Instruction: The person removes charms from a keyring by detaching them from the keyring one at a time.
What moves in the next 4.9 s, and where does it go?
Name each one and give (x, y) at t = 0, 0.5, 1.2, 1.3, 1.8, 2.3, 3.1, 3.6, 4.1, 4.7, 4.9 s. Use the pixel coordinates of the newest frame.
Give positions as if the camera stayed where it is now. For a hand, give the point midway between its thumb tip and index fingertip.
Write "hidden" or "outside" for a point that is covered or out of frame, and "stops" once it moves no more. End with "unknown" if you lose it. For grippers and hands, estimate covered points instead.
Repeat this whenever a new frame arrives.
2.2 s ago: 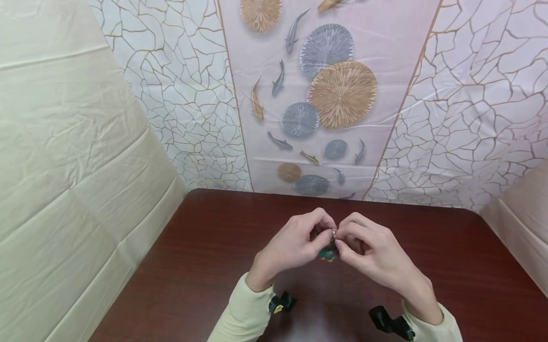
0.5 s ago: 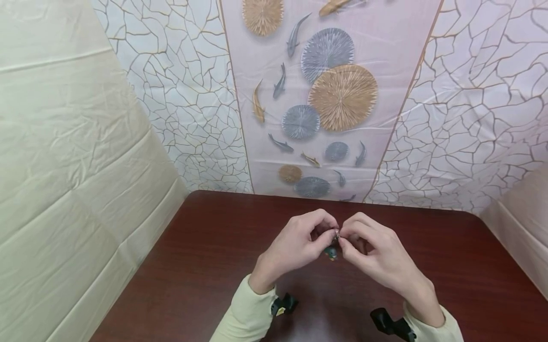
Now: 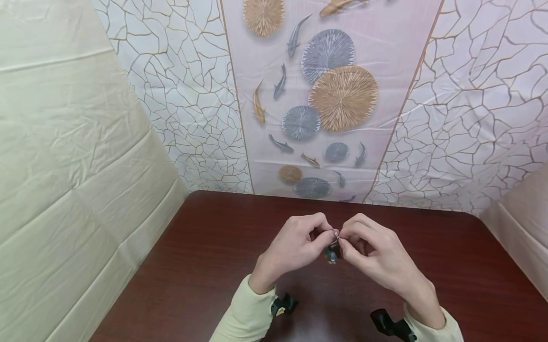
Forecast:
keyring with keys and charms: (332, 250) (331, 250) (330, 251) (331, 251) (331, 251) (332, 249) (331, 248) (324, 241) (329, 248) (331, 255) (328, 253)
right hand: (344, 240) (344, 240) (343, 241) (343, 242) (341, 242) (343, 239) (343, 239) (345, 242) (363, 241) (386, 248) (390, 253)

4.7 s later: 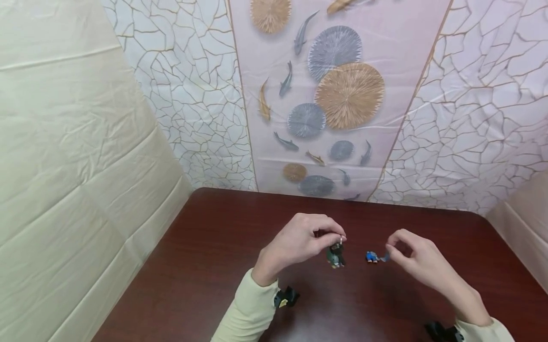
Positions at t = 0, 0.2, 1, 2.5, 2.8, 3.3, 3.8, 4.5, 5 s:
blue and gray charm: (384, 258) (388, 261) (393, 273) (393, 271) (393, 271) hidden hidden hidden hidden
right hand: (392, 247) (395, 251) (395, 263) (377, 241) (367, 241) (348, 247) (340, 249) (343, 252) (347, 245)

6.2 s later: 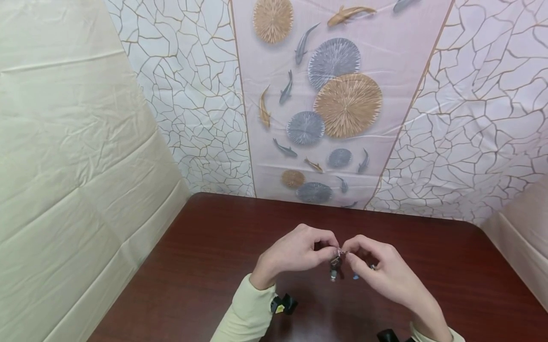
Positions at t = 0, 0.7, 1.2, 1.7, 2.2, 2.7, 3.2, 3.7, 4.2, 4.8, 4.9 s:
keyring with keys and charms: (336, 265) (335, 262) (335, 263) (334, 265) (334, 264) (336, 255) (338, 254) (334, 256) stops
gray elongated charm: (357, 274) (354, 277) (350, 275) (345, 277) hidden hidden hidden hidden hidden (349, 273) (349, 274)
left hand: (341, 252) (339, 253) (338, 253) (336, 254) (335, 251) (338, 247) (346, 240) (341, 242) (345, 243) (342, 244) (341, 245)

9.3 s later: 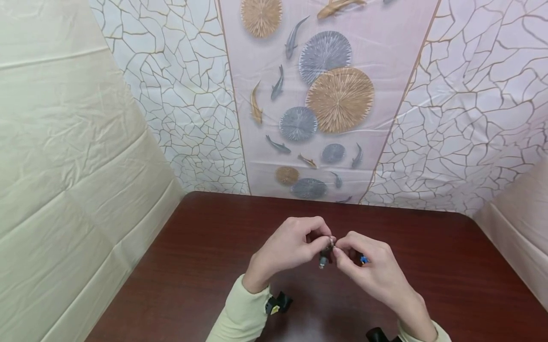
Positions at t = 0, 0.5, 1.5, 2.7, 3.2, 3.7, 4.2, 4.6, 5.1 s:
right hand: (340, 254) (341, 254) (339, 255) (364, 263) (368, 266) (366, 275) (368, 271) (364, 258) (345, 248)

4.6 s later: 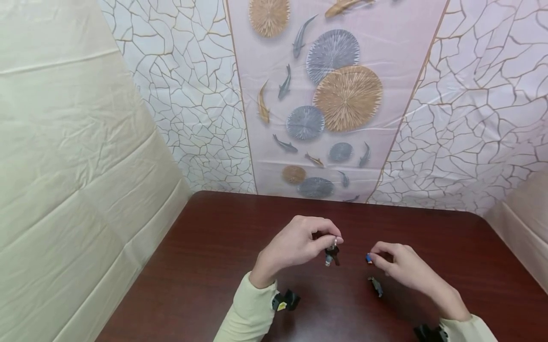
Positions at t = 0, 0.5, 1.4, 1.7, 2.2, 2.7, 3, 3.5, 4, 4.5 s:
keyring with keys and charms: (331, 252) (332, 254) (332, 256) (331, 256) (336, 254) (341, 257) stops
left hand: (344, 240) (344, 242) (342, 240) (342, 239) (344, 243) (347, 248) (350, 251) (347, 250) (346, 246) (344, 246)
right hand: (373, 257) (354, 247) (339, 256) (337, 255) (343, 249) (351, 243) (354, 243) (359, 245) (353, 248) (347, 254)

